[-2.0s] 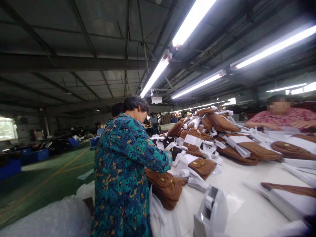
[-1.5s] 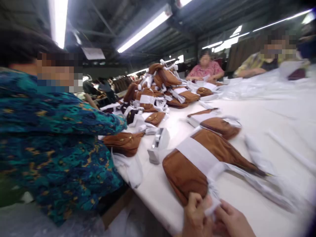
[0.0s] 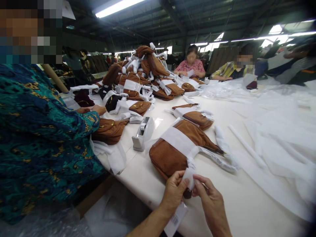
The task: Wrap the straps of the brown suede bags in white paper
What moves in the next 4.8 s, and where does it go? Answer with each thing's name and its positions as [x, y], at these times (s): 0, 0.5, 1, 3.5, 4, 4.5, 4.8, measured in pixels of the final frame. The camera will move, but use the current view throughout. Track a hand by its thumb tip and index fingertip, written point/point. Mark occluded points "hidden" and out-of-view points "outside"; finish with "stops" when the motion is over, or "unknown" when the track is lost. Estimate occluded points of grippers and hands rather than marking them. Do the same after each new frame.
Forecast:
white paper strip: [189, 176] [181, 176] [182, 176] hidden hidden [188, 176] [190, 180]
left hand: [189, 181]/[189, 174] [187, 181]/[188, 183] [185, 179]/[187, 178] unknown
right hand: [196, 181]/[193, 177] [190, 186]/[183, 176] [186, 176]/[183, 180] [139, 133]/[139, 135] [131, 144]/[134, 148] [183, 168]/[185, 174] [197, 185]/[204, 193]

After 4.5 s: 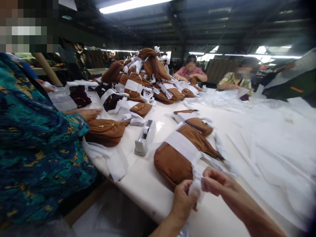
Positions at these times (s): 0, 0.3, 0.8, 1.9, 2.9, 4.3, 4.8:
left hand: [200, 189]/[199, 187] [200, 190]/[197, 186] [201, 190]/[198, 186] [195, 184]/[192, 181] [196, 184]/[183, 168] unknown
right hand: [198, 179]/[199, 184] [210, 196]/[216, 204] [202, 188]/[209, 196] [212, 190]/[213, 193] [201, 179]/[195, 180] [142, 138]/[143, 140] [135, 149]/[137, 152]

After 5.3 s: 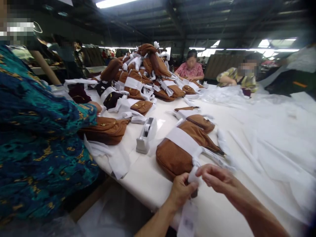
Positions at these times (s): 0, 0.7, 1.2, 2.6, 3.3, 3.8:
brown suede bag: [183, 145] [185, 147] [187, 145] [190, 145] [200, 175] [208, 191]
white paper strip: [194, 177] [198, 176] [197, 175] [199, 177] [254, 214] hidden
left hand: [199, 182]/[196, 184] [201, 186]/[197, 184] [197, 179]/[197, 182] [203, 188]/[200, 174] [194, 193]/[189, 171] [187, 163]/[176, 161]
right hand: [201, 176]/[200, 182] [201, 184]/[208, 192] [207, 187]/[205, 187] [203, 182]/[196, 177] [257, 213]/[233, 195] [256, 195]/[241, 183]

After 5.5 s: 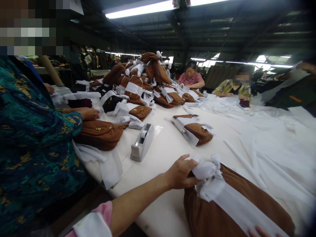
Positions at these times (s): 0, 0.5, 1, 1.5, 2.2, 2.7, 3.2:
brown suede bag: [232, 204] [234, 200] [234, 195] [237, 205] [229, 203] [229, 198] [229, 196]
white paper strip: hidden hidden hidden [192, 226] [186, 227] [180, 226] [183, 220]
left hand: [200, 181]/[199, 168] [199, 192]/[202, 175] [181, 188]/[182, 189] [169, 198]/[174, 193] [178, 206]/[181, 199] [182, 190]/[187, 183] [183, 186]/[185, 186]

